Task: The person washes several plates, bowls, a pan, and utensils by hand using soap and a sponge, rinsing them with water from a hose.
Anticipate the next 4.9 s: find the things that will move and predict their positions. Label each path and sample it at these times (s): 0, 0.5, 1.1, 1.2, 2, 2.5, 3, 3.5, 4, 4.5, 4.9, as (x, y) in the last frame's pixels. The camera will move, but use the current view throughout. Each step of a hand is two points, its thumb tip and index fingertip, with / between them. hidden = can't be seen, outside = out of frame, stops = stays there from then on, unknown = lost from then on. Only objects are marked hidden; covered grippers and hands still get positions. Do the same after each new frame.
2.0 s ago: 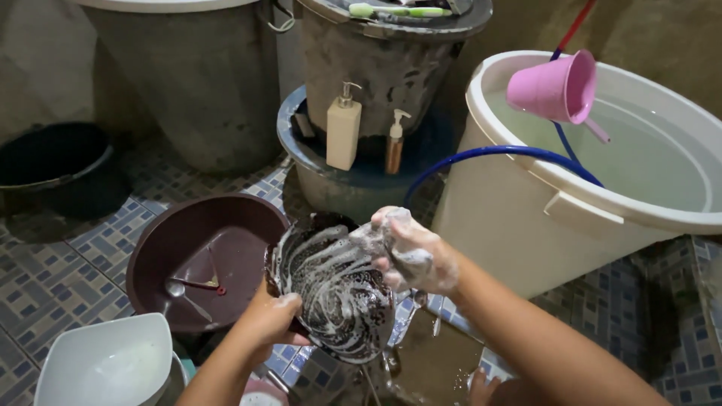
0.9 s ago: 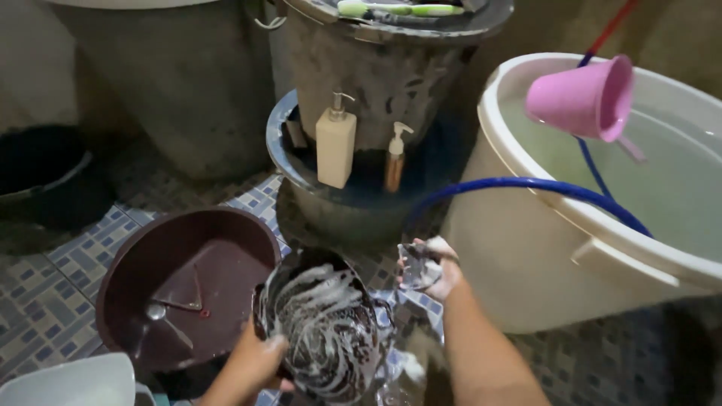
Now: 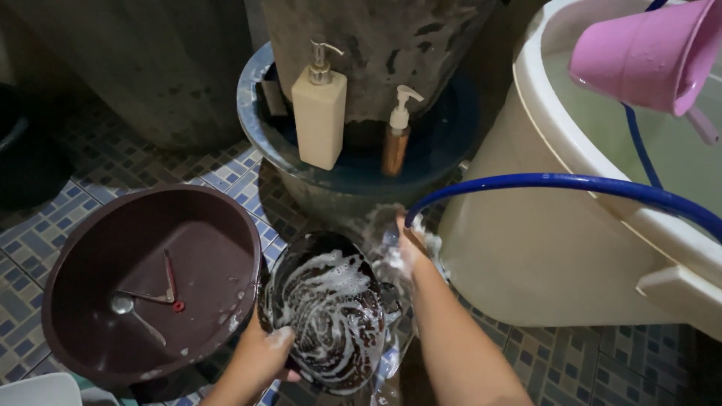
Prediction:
black two-handled wok: (323, 314) (323, 315) (319, 318) (320, 317) (312, 318) (277, 336) (158, 390) outside outside outside outside
soapy blue-grey sponge: (395, 250) (405, 251) (413, 255) (415, 253) (401, 247) (377, 271) (285, 309) outside outside outside outside
left hand: (291, 324)/(277, 292) (290, 325)/(272, 292) (287, 329)/(268, 293) (288, 328)/(269, 293) (275, 331)/(259, 296) (213, 363)/(217, 334) outside/(5, 397) outside outside outside outside
right hand: (404, 213)/(388, 223) (424, 229)/(408, 223) (406, 223)/(411, 229) (412, 220)/(410, 227) (410, 226)/(404, 221) (357, 268)/(374, 279) (282, 317)/(285, 310) outside outside outside outside

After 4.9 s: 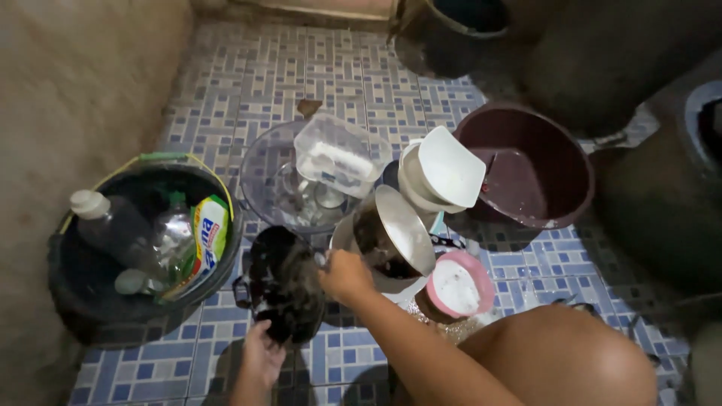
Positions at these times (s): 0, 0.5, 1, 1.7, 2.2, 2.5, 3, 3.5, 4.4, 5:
black two-handled wok: (284, 286) (272, 276) (267, 265) (267, 265) (267, 265) (267, 265) (267, 265) hidden hidden hidden
soapy blue-grey sponge: (320, 261) (313, 264) (384, 215) (496, 263) (459, 284) stops
maroon plastic basin: (525, 167) (525, 167) (525, 167) (525, 167) (525, 167) (525, 167) (525, 167) (531, 160) (694, 186) (693, 173)
metal saucepan with black handle: (393, 235) (393, 235) (379, 255) (389, 220) stops
left hand: (265, 323)/(273, 321) (272, 319)/(264, 313) (349, 258)/(327, 222) (463, 252)/(478, 223) (456, 270)/(473, 256) (453, 280)/(468, 264) (463, 275)/(471, 255) (481, 208)/(459, 204) (560, 211)/(567, 207) (536, 177)/(553, 147)
right hand: (320, 273)/(325, 264) (312, 280)/(316, 259) (375, 233)/(378, 203) (496, 252)/(513, 231) (465, 298)/(457, 280) (449, 318)/(439, 309) (434, 298)/(432, 291) (520, 264)/(522, 258) (626, 276)/(630, 269) (648, 289)/(658, 285)

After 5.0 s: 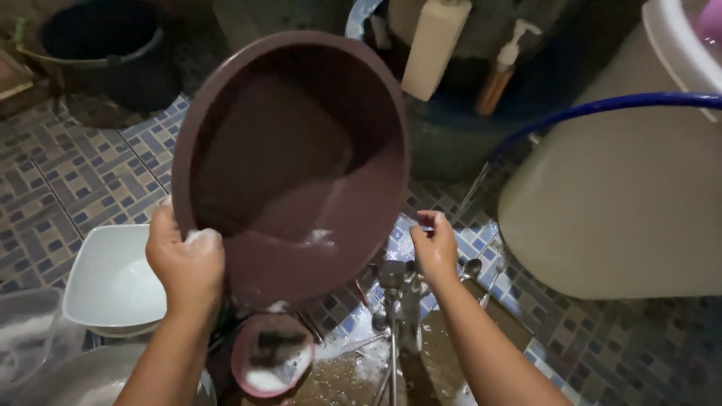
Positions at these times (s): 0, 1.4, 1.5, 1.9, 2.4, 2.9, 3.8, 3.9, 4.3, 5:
soapy blue-grey sponge: (274, 347) (274, 347) (274, 347) (274, 347) (274, 347) (274, 347) (267, 339) (268, 326) (378, 171) (341, 252)
maroon plastic basin: (291, 169) (441, 237) (430, 241) (368, 231) (315, 124) (258, 154) (225, 189) (227, 179) (302, 168) (392, 136)
left hand: (207, 234)/(194, 192) (337, 249)/(314, 229) (327, 245)/(308, 233) (282, 224)/(289, 199) (284, 214)/(284, 215) (239, 206)/(238, 196) (185, 214)/(182, 183) (185, 211)/(179, 179) (216, 197)/(215, 166) (249, 204)/(243, 145)
right hand: (413, 228)/(421, 215) (504, 269)/(512, 264) (499, 267)/(506, 259) (441, 263)/(447, 253) (380, 242)/(389, 226) (335, 260)/(331, 247) (270, 344)/(272, 333) (278, 328)/(273, 323) (402, 203)/(391, 177) (347, 260)/(330, 225)

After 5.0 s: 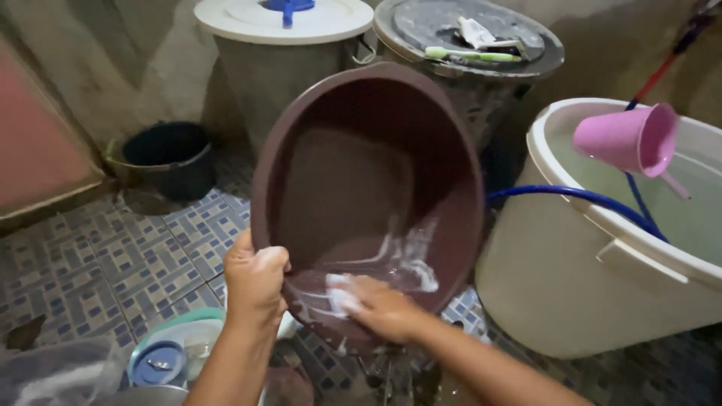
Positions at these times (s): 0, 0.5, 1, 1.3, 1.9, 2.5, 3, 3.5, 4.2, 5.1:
soapy blue-grey sponge: (343, 293) (335, 298) (426, 232) (433, 240) (342, 233) (353, 249) (311, 313) (309, 263) (413, 182) (379, 240)
maroon plastic basin: (368, 205) (394, 227) (377, 287) (374, 278) (394, 274) (392, 285) (373, 284) (390, 278) (436, 280) (384, 311)
left hand: (288, 252)/(289, 217) (321, 263)/(317, 207) (276, 286)/(293, 258) (276, 283)/(290, 251) (298, 289)/(311, 256) (301, 294)/(314, 256) (302, 292)/(313, 241) (302, 288)/(315, 249) (312, 306)/(329, 273) (297, 315)/(313, 278)
right hand: (346, 301)/(335, 278) (341, 308)/(328, 292) (434, 264)/(414, 246) (435, 268)/(416, 242) (340, 266)/(348, 269) (354, 289)/(355, 275) (321, 343)/(302, 317) (297, 282)/(295, 258) (394, 178)/(434, 174) (384, 261)/(368, 236)

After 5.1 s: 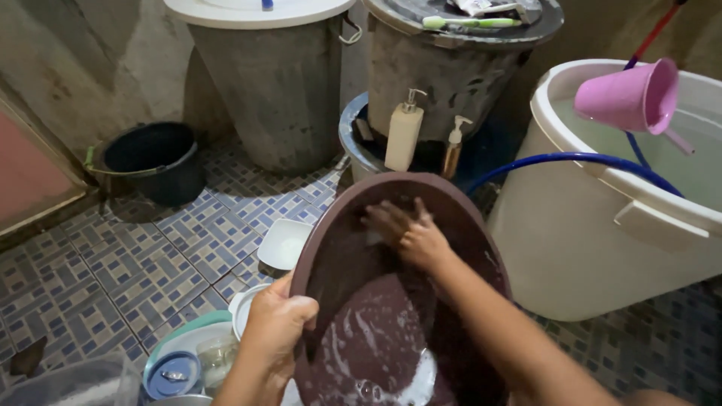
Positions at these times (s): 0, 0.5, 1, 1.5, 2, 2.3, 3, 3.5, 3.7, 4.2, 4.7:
soapy blue-grey sponge: (386, 223) (351, 353) (418, 264) (397, 292) (375, 322) (331, 360) (236, 213) (250, 262) hidden hidden hidden
maroon plastic basin: (400, 295) (370, 286) (371, 317) (371, 234) (302, 224) (205, 230) (135, 182) (163, 239) (166, 248) (192, 229) (268, 233)
white square bowl: (285, 245) (285, 245) (285, 245) (285, 245) (285, 245) (285, 245) (285, 245) (285, 245) (246, 220) (289, 215) (302, 191)
left hand: (312, 311)/(323, 271) (315, 299)/(314, 259) (314, 315)/(324, 255) (327, 307)/(316, 312) (234, 261)/(229, 252) (149, 291)/(143, 281) (101, 265)/(86, 267) (161, 296)/(139, 308) (167, 301)/(145, 313) (183, 287)/(159, 296) (242, 274)/(227, 270)
right hand: (390, 243)/(371, 220) (350, 368)/(345, 353) (430, 294)/(420, 281) (395, 318)/(388, 302) (377, 312)/(377, 314) (331, 352)/(334, 344) (234, 221)/(233, 220) (253, 246)/(254, 249) (282, 264)/(282, 257) (323, 258)/(316, 250) (323, 236)/(320, 229)

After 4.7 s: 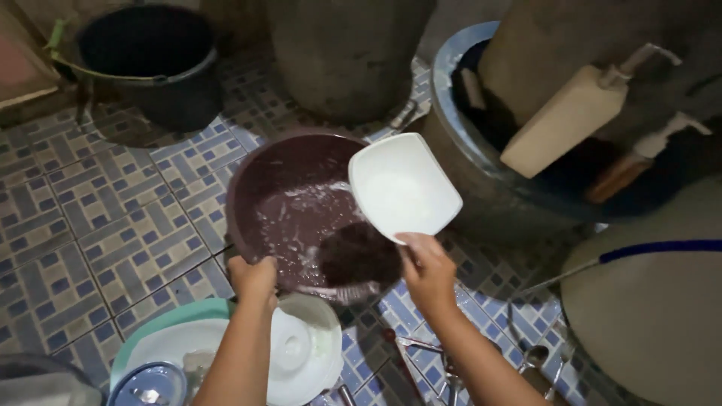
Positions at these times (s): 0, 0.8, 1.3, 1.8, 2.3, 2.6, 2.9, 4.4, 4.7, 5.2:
soapy blue-grey sponge: hidden (356, 386) outside outside (466, 402) (489, 401) (489, 404) outside outside outside
maroon plastic basin: (316, 214) (370, 230) stops
white square bowl: (404, 187) (364, 249) stops
metal spatula: (470, 366) (470, 366) (470, 366) (470, 366) (470, 366) (470, 366) (462, 359) outside outside (699, 366)
left hand: (271, 261)/(250, 249) (329, 386)/(335, 353) outside outside outside/(422, 389) outside/(430, 383) (444, 398)/(431, 386) outside outside (632, 384)/(614, 364)
right hand: (404, 248)/(401, 236) outside/(350, 389) outside outside (463, 393)/(448, 388) (491, 385)/(476, 384) (493, 389)/(483, 382) outside outside outside

